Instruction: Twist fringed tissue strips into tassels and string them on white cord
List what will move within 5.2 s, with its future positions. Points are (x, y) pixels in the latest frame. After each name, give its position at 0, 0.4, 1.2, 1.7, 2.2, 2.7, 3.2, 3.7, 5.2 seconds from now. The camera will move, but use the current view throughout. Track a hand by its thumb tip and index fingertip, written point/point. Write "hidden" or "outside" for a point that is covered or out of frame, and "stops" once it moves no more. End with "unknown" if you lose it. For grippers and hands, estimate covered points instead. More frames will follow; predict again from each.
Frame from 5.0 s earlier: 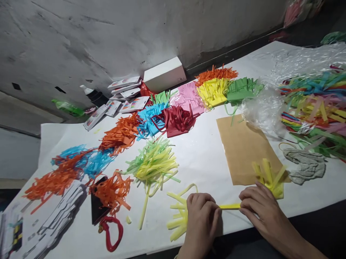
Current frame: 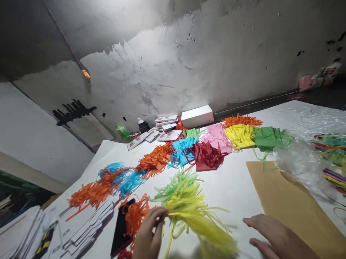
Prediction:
yellow fringed tissue tassel: (201, 222) (186, 217) stops
stack of pink fringed tissue sheets: (216, 139) (216, 139) (220, 137) (236, 134) (234, 189) (246, 213) (252, 221) (253, 219) (255, 224)
left hand: (163, 220)/(167, 214) (223, 180)/(227, 177) (222, 153)/(221, 144) (218, 143)/(211, 135) (223, 180)/(240, 184) (244, 221)/(241, 205) (243, 221)/(251, 219) (249, 230)/(267, 234) (245, 228)/(253, 230)
right hand: (254, 239)/(246, 225) (229, 159)/(228, 155) (232, 139)/(233, 137) (251, 110)/(245, 112) (236, 192)/(226, 186) (247, 222)/(243, 221) (261, 230)/(253, 237) (260, 229)/(255, 237) (268, 219)/(262, 219)

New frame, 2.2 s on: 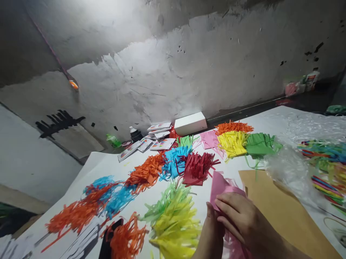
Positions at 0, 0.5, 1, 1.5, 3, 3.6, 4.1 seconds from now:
stack of pink fringed tissue sheets: (227, 205) (240, 232) (247, 241) (247, 239) (249, 246) stops
left hand: (213, 199)/(231, 200) (236, 245)/(234, 224) (235, 246)/(244, 240) (240, 258)/(261, 258) (238, 253)/(246, 254) (238, 247)/outside (239, 249)/outside
right hand: (225, 214)/(215, 206) (239, 245)/(235, 245) (253, 257)/outside (253, 255)/outside (259, 244)/(253, 245) (264, 254)/(258, 257) outside

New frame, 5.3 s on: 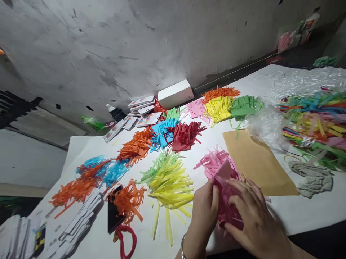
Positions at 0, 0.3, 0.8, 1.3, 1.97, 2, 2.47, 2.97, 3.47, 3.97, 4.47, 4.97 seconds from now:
stack of pink fringed tissue sheets: (223, 183) (223, 183) (225, 183) (225, 183) (223, 182) (223, 182) (225, 185) (225, 188) (177, 173) (190, 106) (199, 115) (199, 115)
single pink fringed tissue sheet: hidden hidden hidden hidden hidden hidden hidden (236, 180) (290, 170) (282, 176) (272, 184) (260, 194)
left hand: (214, 185)/(219, 194) (215, 185)/(220, 195) (218, 189)/(224, 196) (227, 194)/(219, 176) (220, 189)/(226, 187) (220, 189)/(226, 188) (216, 186)/(225, 180) (219, 194)/(228, 199) (152, 156)/(147, 158) (179, 96)/(177, 95) (261, 183)/(261, 147) (256, 202)/(256, 185)
right hand: (229, 212)/(228, 206) (236, 206)/(233, 209) (234, 192)/(228, 183) (236, 186)/(230, 188) (231, 187)/(222, 176) (231, 186)/(222, 176) (233, 185)/(226, 191) (243, 180)/(238, 184) (309, 156)/(301, 159) unknown

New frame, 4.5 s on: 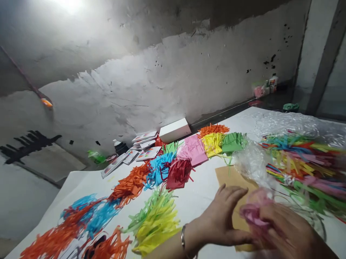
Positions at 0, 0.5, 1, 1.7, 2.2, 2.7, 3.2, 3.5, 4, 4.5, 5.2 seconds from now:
single pink fringed tissue sheet: (254, 232) (240, 244) (263, 200) outside outside outside outside outside outside (234, 258) outside
left hand: (247, 231)/(241, 189) (239, 256)/(237, 233) (204, 207)/(208, 208) outside outside outside outside outside outside (214, 253)/outside outside

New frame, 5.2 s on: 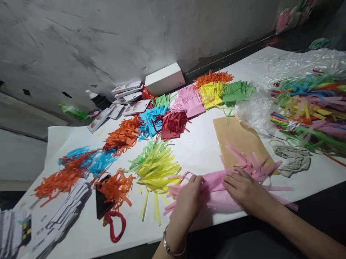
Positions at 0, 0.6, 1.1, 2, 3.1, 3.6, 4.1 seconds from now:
single pink fringed tissue sheet: (219, 187) (210, 189) (212, 188) (219, 189) (217, 187) (222, 189) (223, 191)
left hand: (198, 189)/(204, 186) (176, 186)/(181, 183) (176, 190)/(178, 179) (206, 194)/(211, 197) (212, 193)/(215, 195) (217, 193)/(219, 192) (217, 194)/(220, 195)
right hand: (231, 186)/(224, 187) (232, 186)/(225, 186) (236, 188)/(230, 187) (232, 187)/(231, 190) (224, 192)/(220, 195) (228, 190)/(224, 193) (235, 192)/(227, 194)

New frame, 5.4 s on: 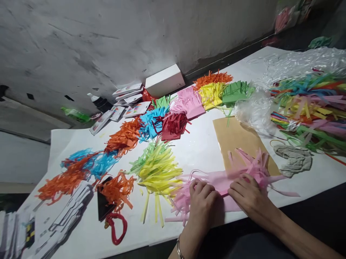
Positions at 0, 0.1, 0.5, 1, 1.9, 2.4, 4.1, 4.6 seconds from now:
single pink fringed tissue sheet: (224, 192) (225, 192) (225, 192) (226, 192) (243, 184) (268, 198) hidden hidden
left hand: (218, 192)/(220, 196) (218, 193)/(220, 197) (215, 193)/(217, 195) (222, 195)/(223, 199) (224, 199)/(227, 186) (265, 217)/(276, 213) (254, 116)/(255, 117) (256, 111)/(256, 111)
right hand: (234, 192)/(229, 196) (237, 191)/(231, 194) (233, 186)/(232, 192) (232, 185)/(231, 191) unknown

